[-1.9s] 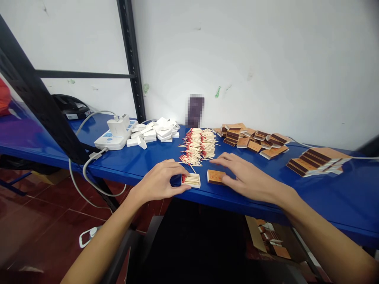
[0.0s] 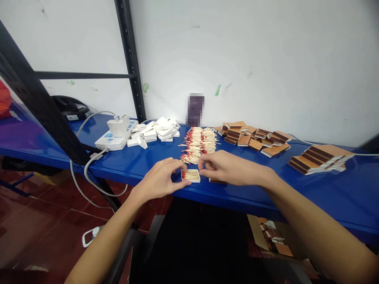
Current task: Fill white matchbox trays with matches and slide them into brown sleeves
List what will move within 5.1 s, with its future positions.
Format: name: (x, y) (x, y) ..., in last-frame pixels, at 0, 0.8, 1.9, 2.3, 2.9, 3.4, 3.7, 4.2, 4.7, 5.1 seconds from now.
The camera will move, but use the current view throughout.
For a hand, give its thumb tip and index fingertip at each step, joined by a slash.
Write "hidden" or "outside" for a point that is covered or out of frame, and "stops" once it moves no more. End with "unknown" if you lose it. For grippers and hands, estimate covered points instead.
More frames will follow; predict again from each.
brown matchbox sleeve: (217, 180) (205, 177) (310, 151) (328, 148) (324, 151) stops
white matchbox tray: hidden hidden hidden hidden hidden (162, 134) (163, 135) (158, 137) (168, 169) (168, 171)
brown matchbox sleeve: hidden hidden hidden hidden hidden (255, 142) (252, 143) (260, 164) stops
left hand: (190, 183)/(185, 175) (190, 183)/(187, 174) (188, 174)/(183, 172) (187, 174)/(182, 174) (175, 147)/(171, 142) (167, 138)/(164, 138) (170, 133)/(166, 136) (171, 136)/(169, 138) (170, 174)/(171, 176) (170, 175)/(171, 178)
right hand: (202, 174)/(203, 176) (199, 187)/(198, 176) (297, 157)/(298, 148) (301, 160)/(302, 160) (271, 155)/(267, 148) (250, 145)/(256, 143) (245, 146)/(252, 146) (250, 155)/(256, 154) (184, 164)/(184, 157) (182, 161)/(185, 160)

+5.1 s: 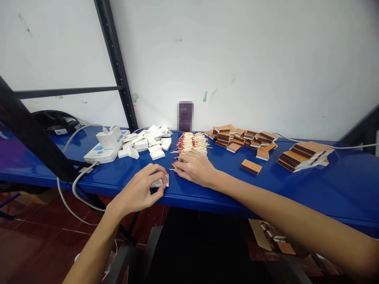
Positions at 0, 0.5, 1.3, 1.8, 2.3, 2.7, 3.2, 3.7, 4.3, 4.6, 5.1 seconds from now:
white matchbox tray: (161, 181) (162, 181) (169, 182) (175, 183) (173, 184) (176, 189) stops
small bunch of red-tipped matches: hidden hidden hidden hidden hidden (181, 168) (178, 168) (181, 168) (182, 168) (181, 168) (178, 183)
left hand: (163, 185)/(164, 188) (162, 185)/(165, 188) (175, 187)/(176, 182) (182, 195)/(172, 178) (176, 191)/(176, 183) (178, 196)/(177, 188) (178, 196)/(177, 188) (170, 169)/(172, 164) (176, 167)/(174, 168) (174, 167)/(171, 169) (168, 166)/(165, 170)
right hand: (175, 169)/(178, 168) (173, 168)/(176, 168) (183, 151)/(180, 153) (179, 180)/(177, 182) (189, 166)/(187, 169) (179, 172)/(181, 170) (179, 170)/(177, 171) (188, 172)/(185, 169) (189, 168)/(191, 171) (190, 167)/(192, 169) (181, 179)/(186, 181)

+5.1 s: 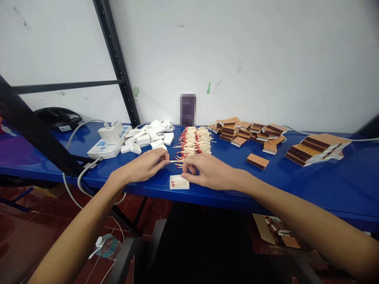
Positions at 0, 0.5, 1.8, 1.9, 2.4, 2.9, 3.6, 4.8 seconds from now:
white matchbox tray: (179, 182) (180, 182) (196, 181) stops
red-tipped match: hidden hidden (185, 167) (185, 167) (181, 171) (173, 172) (195, 173) hidden
left hand: (170, 161)/(167, 165) (175, 174)/(173, 174) (177, 167)/(180, 167) (176, 167)/(179, 169) (175, 169)/(175, 173) (166, 174)/(164, 176) (190, 173)/(186, 177) (192, 189)/(185, 177)
right hand: (183, 174)/(188, 176) (183, 190)/(184, 177) (195, 165)/(196, 167) (195, 165)/(196, 168) (181, 163)/(183, 166) (196, 160)/(198, 163) (196, 161)/(194, 164) (198, 176)/(197, 179)

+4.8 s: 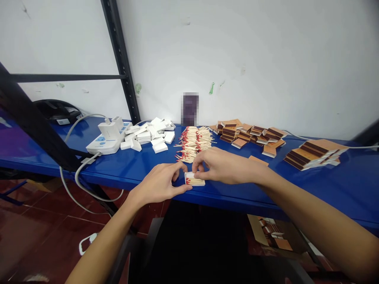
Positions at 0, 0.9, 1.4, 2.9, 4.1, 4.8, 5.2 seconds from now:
left hand: (192, 188)/(185, 176) (177, 161)/(180, 158) (181, 162)/(183, 160) (181, 163)/(179, 167) (180, 160)/(182, 163) (187, 174)/(183, 172) (194, 190)/(185, 180)
right hand: (198, 176)/(197, 178) (195, 161)/(196, 163) (198, 165)/(198, 168) (195, 168)/(195, 171) (196, 163)/(197, 163) stops

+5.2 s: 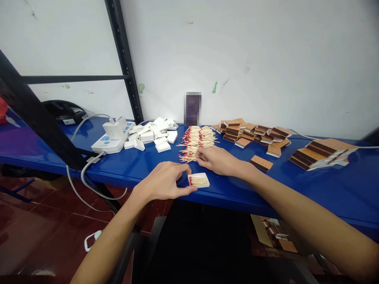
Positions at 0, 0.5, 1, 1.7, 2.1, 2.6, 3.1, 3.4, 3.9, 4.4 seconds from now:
left hand: (196, 189)/(188, 179) (191, 186)/(185, 178) (191, 189)/(187, 174) (190, 186)/(190, 183) stops
right hand: (198, 160)/(200, 162) (203, 179)/(206, 181) (206, 166)/(204, 166) (199, 162)/(200, 163) (199, 161)/(201, 163) (198, 162)/(201, 164) (200, 163)/(204, 166) (198, 172)/(203, 176) (195, 161)/(193, 162) (190, 162)/(193, 165)

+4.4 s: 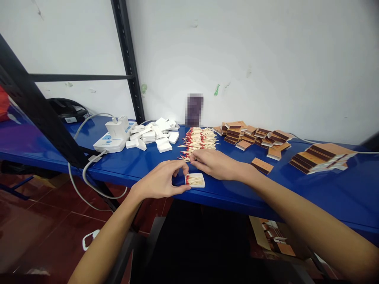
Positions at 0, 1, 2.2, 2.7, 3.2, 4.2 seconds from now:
left hand: (190, 187)/(186, 178) (188, 181)/(194, 174) (190, 183)/(192, 183) (190, 189)/(189, 180) (182, 161)/(183, 162) (189, 179)/(192, 166)
right hand: (192, 162)/(195, 166) (196, 183)/(194, 178) (199, 177)/(198, 181) (193, 161)/(197, 164) (196, 163)/(198, 166) (207, 171)/(210, 175)

